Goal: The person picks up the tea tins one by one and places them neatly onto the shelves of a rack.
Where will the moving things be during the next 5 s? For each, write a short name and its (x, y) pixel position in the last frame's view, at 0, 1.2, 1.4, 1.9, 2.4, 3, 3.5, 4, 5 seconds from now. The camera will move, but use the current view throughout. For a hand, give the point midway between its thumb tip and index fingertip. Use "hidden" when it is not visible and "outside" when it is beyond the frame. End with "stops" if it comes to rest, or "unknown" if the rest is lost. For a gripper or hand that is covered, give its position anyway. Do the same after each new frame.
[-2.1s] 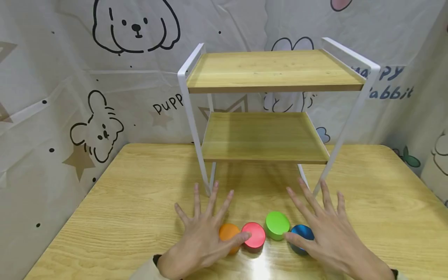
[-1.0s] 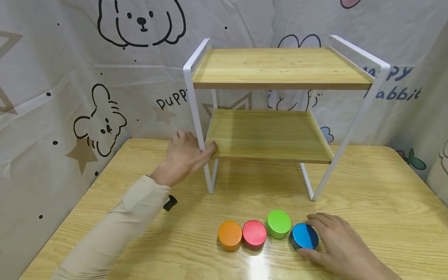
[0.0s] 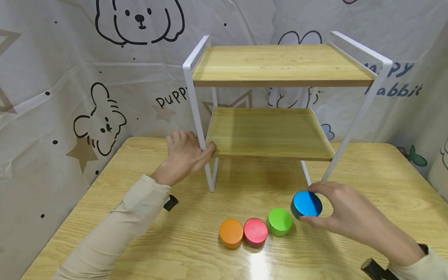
blue tea tin: (307, 205) (234, 140) (231, 139) (227, 138) stops
right hand: (302, 205) (236, 145) (233, 143) (228, 143) (227, 142) (226, 142) (231, 138) (261, 141) (299, 176)

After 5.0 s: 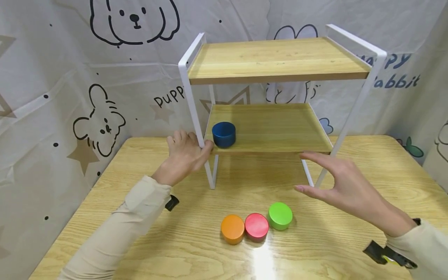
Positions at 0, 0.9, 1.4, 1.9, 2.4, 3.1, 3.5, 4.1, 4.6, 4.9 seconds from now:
green tea tin: (280, 216) (280, 216) (280, 216) (280, 216) (280, 217) (280, 211) (279, 193) (258, 152) (257, 141) (257, 137)
right hand: (297, 171) (287, 212) (285, 214) (279, 215) (275, 214) (276, 208) (278, 191) (258, 153) (256, 140) (256, 136)

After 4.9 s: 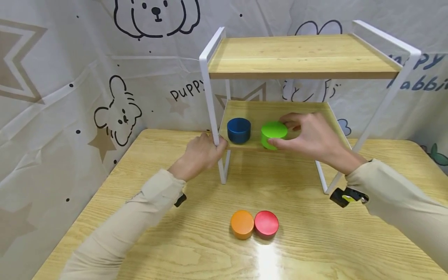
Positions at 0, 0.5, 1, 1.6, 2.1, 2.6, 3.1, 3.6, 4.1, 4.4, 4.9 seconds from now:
right hand: (273, 134) (269, 131) (269, 129) (278, 126) (290, 131) (290, 160) (271, 191) (262, 215) (259, 225) (259, 222) (258, 219)

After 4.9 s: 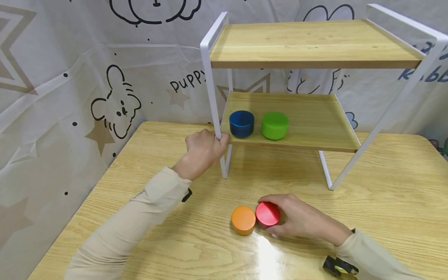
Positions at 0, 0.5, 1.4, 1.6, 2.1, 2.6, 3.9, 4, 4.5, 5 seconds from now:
red tea tin: (267, 215) (267, 213) (274, 198) (278, 190) (292, 173) (300, 157) (315, 131) (314, 130) (312, 128) (310, 128)
right hand: (261, 216) (260, 213) (267, 197) (272, 190) (285, 174) (292, 157) (305, 129) (305, 128) (303, 125) (301, 126)

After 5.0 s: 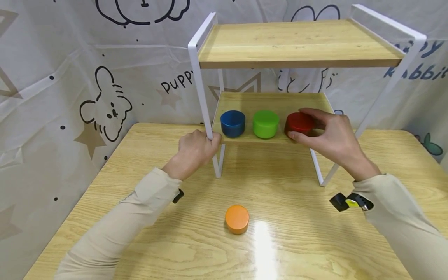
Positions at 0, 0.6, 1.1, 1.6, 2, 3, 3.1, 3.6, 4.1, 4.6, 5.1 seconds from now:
right hand: (291, 124) (292, 125) (295, 125) (303, 134) (309, 137) (310, 148) (306, 151) (283, 168) (260, 187) (241, 212) (236, 216)

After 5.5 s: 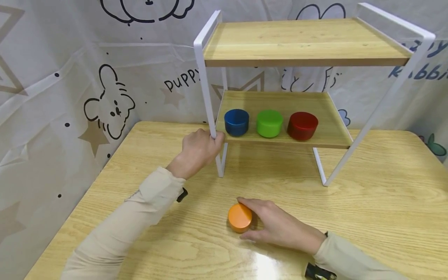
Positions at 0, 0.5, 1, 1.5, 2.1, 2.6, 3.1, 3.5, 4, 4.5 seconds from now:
orange tea tin: (240, 218) (240, 217) (239, 216) (240, 215) (241, 212) (245, 203) (258, 191) (277, 177) (304, 162) (332, 148)
right hand: (239, 215) (237, 214) (235, 214) (235, 215) (237, 211) (242, 203) (254, 192) (272, 176) (298, 160) (326, 147)

